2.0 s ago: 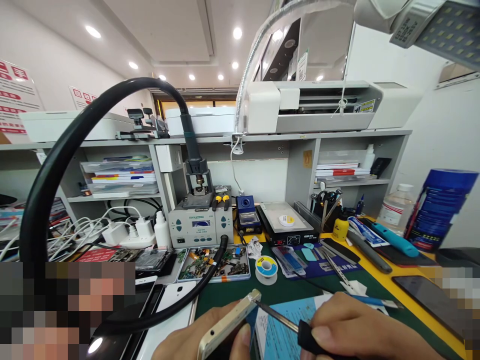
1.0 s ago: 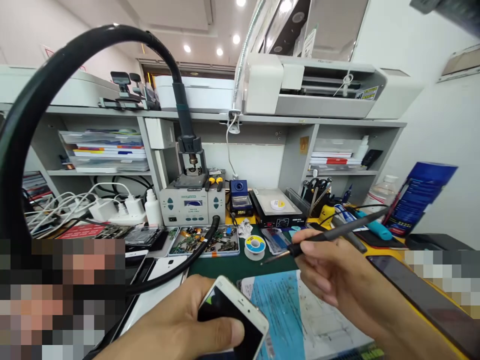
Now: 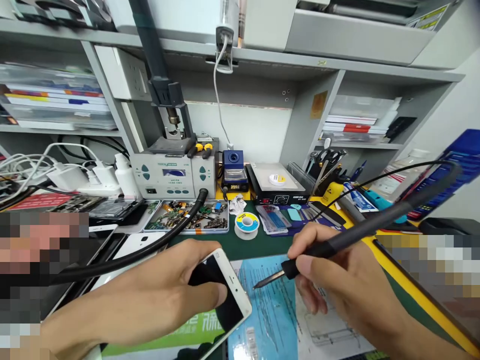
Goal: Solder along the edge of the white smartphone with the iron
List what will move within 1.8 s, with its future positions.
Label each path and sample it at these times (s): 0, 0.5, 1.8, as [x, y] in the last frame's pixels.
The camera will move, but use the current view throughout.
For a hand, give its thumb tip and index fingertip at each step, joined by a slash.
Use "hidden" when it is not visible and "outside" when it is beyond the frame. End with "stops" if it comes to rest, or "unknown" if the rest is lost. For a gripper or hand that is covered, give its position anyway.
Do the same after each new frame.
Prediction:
white smartphone: [201, 315] [204, 312] [207, 306]
black soldering iron: [345, 240] [337, 250] [334, 249]
left hand: [234, 291]/[249, 271] [229, 287]/[238, 263] [228, 288]/[237, 273]
right hand: [287, 256]/[293, 261] [282, 262]/[286, 269] [274, 258]/[282, 270]

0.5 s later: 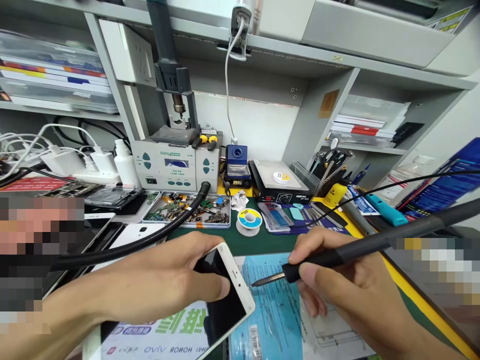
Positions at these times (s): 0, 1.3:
left hand: [234, 283]/[242, 259] [234, 284]/[241, 269]

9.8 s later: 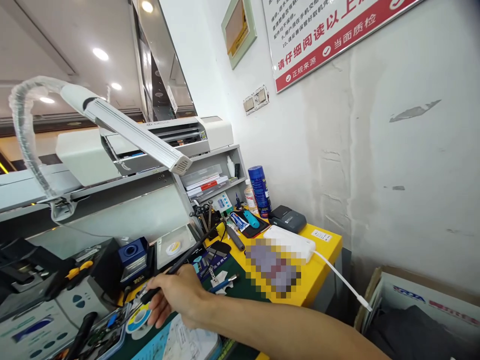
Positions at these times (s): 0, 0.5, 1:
right hand: [144, 280]/[142, 292] [134, 300]/[134, 311] [140, 293]/[143, 293]

